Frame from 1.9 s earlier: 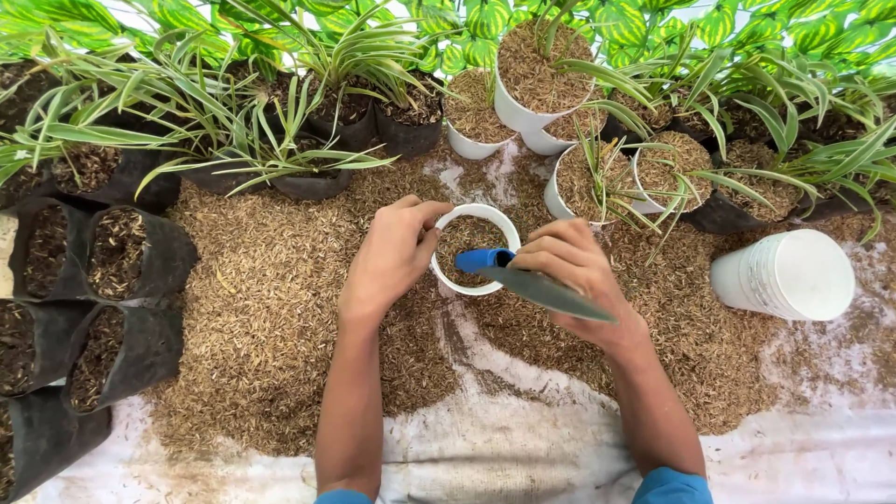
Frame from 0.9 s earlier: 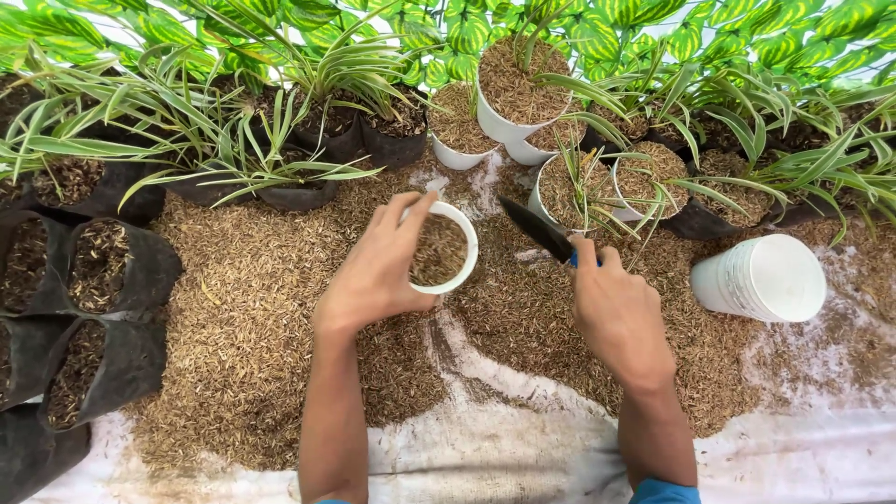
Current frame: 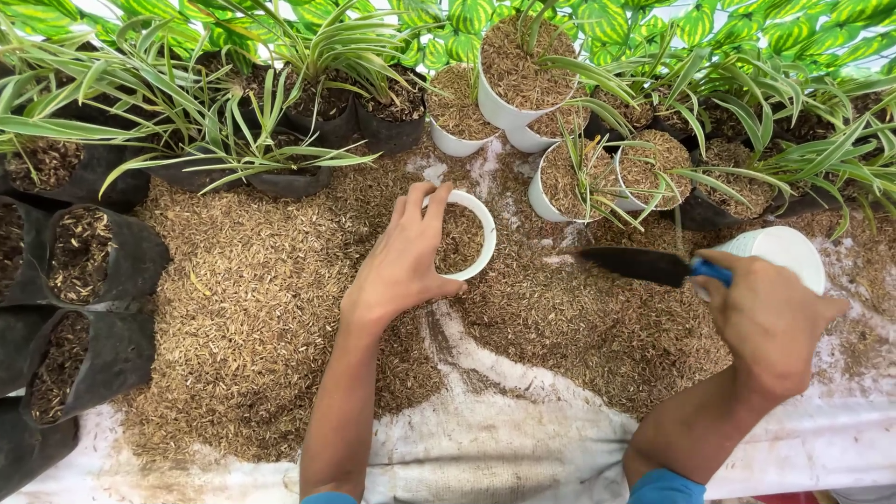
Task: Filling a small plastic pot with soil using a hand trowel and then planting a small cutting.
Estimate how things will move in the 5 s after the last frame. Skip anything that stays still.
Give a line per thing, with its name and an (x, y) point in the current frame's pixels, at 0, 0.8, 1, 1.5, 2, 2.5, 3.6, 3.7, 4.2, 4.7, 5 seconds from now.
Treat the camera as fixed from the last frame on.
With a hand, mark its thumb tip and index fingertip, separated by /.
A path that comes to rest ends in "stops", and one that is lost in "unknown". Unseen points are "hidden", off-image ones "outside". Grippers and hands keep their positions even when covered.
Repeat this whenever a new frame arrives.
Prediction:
small white plastic pot: (451, 235) (455, 255) (455, 253) (451, 255) (451, 254) (452, 254) (409, 220) (407, 220) (401, 216) stops
hand trowel with blue handle: (675, 269) (663, 285) (598, 275) (618, 259) (587, 228) (698, 380) (539, 342) (556, 340) (498, 323) (496, 426) (418, 384)
left hand: (461, 293)/(446, 185) (465, 312)/(452, 203) (463, 311)/(452, 202) (428, 228)/(427, 205) (459, 285)/(422, 184) (461, 312)/(465, 197) (430, 278)/(388, 151) (434, 277)/(383, 154) (431, 270)/(368, 144) (424, 267)/(354, 140) (429, 270)/(357, 138)
right hand: (697, 269)/(705, 257) (681, 287)/(691, 279) (615, 273)/(618, 267) (640, 266)/(650, 260) (595, 241)/(624, 212) (736, 387)/(710, 372) (570, 368)/(562, 341) (587, 373)/(579, 342) (516, 361)/(513, 328) (521, 459)/(512, 416) (429, 404)/(437, 361)

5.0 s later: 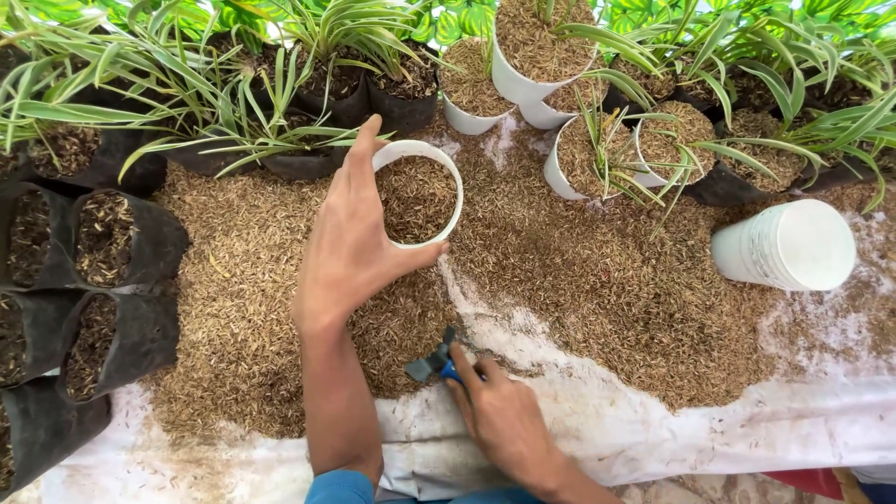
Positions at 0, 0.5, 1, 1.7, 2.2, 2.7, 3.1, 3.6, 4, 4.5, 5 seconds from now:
small white plastic pot: (410, 195) (391, 183) (380, 176) (374, 174) (377, 174) (392, 180) (392, 181) (386, 179) (385, 180) (373, 175) (384, 180)
hand trowel with blue handle: (435, 364) (493, 333) (442, 328) (458, 277) (481, 347) (519, 389) (538, 335) (460, 299) (559, 265) (440, 218) (496, 207)
left hand: (446, 249)/(371, 115) (435, 236)/(328, 103) (434, 223)/(304, 100) (428, 215)/(296, 99) (428, 220)/(297, 94) (436, 231)/(323, 100) (440, 229)/(323, 97) (436, 225)/(316, 99) (431, 230)/(312, 97) (422, 216)/(295, 98) (428, 226)/(309, 99)
right hand: (447, 384)/(454, 341) (508, 376)/(499, 340) (451, 360)/(451, 313) (463, 298)/(464, 258) (496, 381)/(489, 336) (541, 425)/(521, 382) (551, 368)/(551, 325) (471, 335)/(467, 285) (534, 312)/(529, 292) (427, 261)/(446, 202) (480, 235)/(487, 188)

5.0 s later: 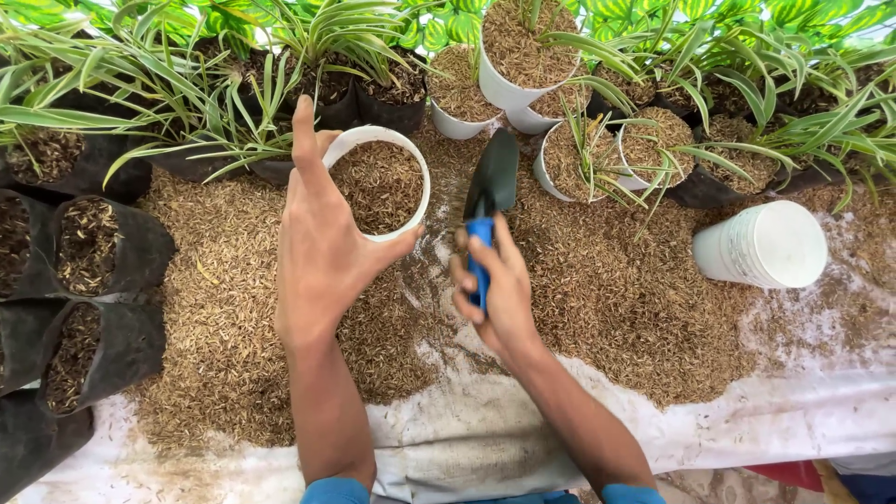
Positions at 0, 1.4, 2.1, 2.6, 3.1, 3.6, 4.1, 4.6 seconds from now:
small white plastic pot: (374, 183) (420, 215) (460, 227) (456, 242) (455, 244) (451, 252) (458, 269) (459, 277)
hand trowel with blue handle: (484, 210) (521, 332) (628, 289) (626, 281) (562, 220) (667, 294) (631, 269) (622, 280)
left hand: (418, 229)/(300, 103) (446, 266)/(402, 132) (472, 284)/(454, 173) (443, 224)/(430, 188) (416, 224)/(426, 214) (417, 220)/(422, 198) (413, 253)/(425, 227) (419, 260)/(426, 235)
right hand: (469, 238)/(475, 192) (535, 375)/(526, 330) (646, 304)/(665, 286) (640, 290)/(663, 285) (573, 229)/(603, 213) (682, 304)/(717, 289) (648, 268)/(675, 271) (640, 285)/(653, 275)

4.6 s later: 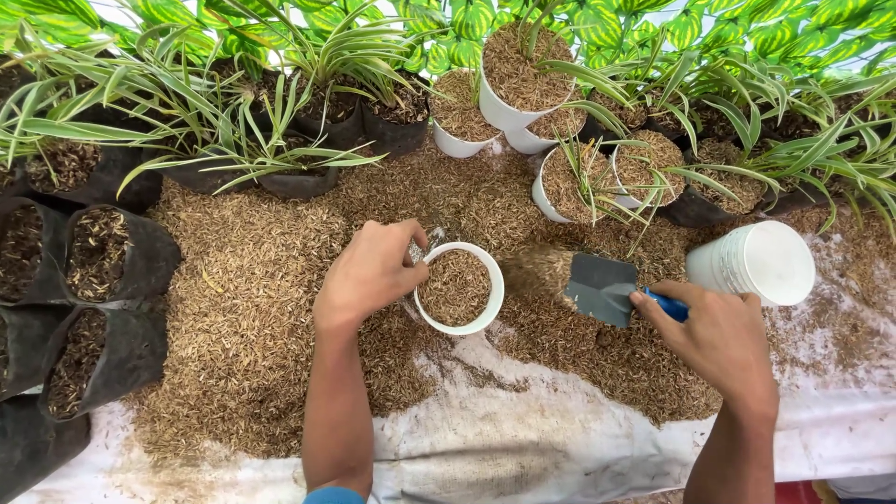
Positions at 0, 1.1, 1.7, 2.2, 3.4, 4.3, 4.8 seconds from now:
hand trowel with blue handle: (616, 293) (640, 278) (612, 297) (575, 193) (514, 274) (545, 248) (544, 268)
left hand: (419, 271)/(426, 247) (418, 277)/(433, 257) (428, 259)/(436, 241) (427, 251)/(434, 235) (419, 251)/(429, 245) (428, 252)/(436, 245) (431, 247)/(439, 244)
right hand: (633, 298)/(646, 289) (650, 280)/(672, 286) (624, 301)/(644, 288) (590, 201)/(593, 186) (501, 267)/(502, 267) (534, 244)/(524, 249) (529, 264)/(527, 263)

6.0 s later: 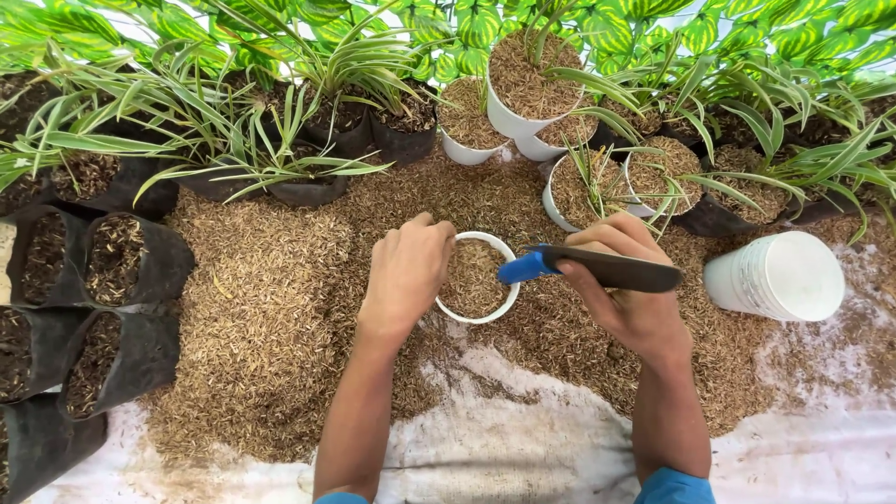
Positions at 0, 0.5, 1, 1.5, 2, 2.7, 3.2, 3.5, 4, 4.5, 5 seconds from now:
small white plastic pot: (473, 277) (467, 282) (476, 287) (478, 291) (475, 300) (476, 309) (481, 275) stops
hand trowel with blue handle: (581, 266) (582, 275) (555, 266) (566, 274) (572, 279) (562, 294) (567, 271) (556, 278) (561, 276) (571, 257) (622, 248)
left hand: (448, 245)/(450, 249) (428, 264)/(433, 255) (430, 267)/(436, 258) (455, 255)/(458, 236) (446, 264)/(456, 248) (452, 277)/(458, 255) (441, 249)/(453, 241) (444, 246)/(451, 244) (444, 248)/(454, 241) (440, 250)/(453, 242) (356, 208)/(359, 185)
right hand: (560, 262)/(563, 262) (560, 268)/(558, 270) (537, 263)/(532, 264) (547, 275)/(545, 272) (552, 275)/(548, 274) (542, 294)/(541, 294) (547, 266)/(540, 268) (532, 271)/(527, 272) (540, 270)/(531, 269) (550, 256)/(549, 258) (611, 240)/(597, 258)

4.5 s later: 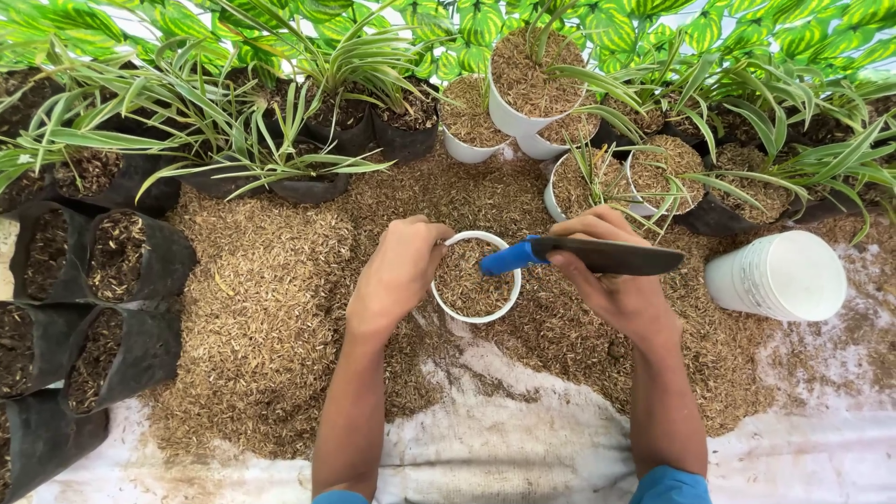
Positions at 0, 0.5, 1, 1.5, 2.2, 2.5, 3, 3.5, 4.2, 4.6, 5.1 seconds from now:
hand trowel with blue handle: (571, 255) (623, 247) (553, 293) (559, 307) stops
small spider plant cutting: hidden hidden (350, 191) (516, 248) (500, 242) (459, 233) (472, 250) (482, 259) (493, 259) (493, 258) (486, 259)
left hand: (441, 249)/(454, 241) (357, 207)/(360, 183) (369, 192)/(368, 164) (509, 278)/(529, 236) (495, 255)/(499, 243) (465, 254)/(471, 239) (459, 270)/(466, 250) (469, 277)/(472, 270) (468, 276)/(469, 271) (466, 277)/(466, 272) (463, 306)/(472, 254)
right hand: (551, 254)/(549, 256) (611, 238)/(598, 256) (556, 295)/(558, 276) (516, 271)/(513, 263) (507, 254)/(503, 241) (506, 275)/(482, 284) (506, 276)/(482, 286) (529, 271)/(505, 271) (526, 292)/(502, 295) (497, 281)/(501, 273) (490, 282)/(497, 270)

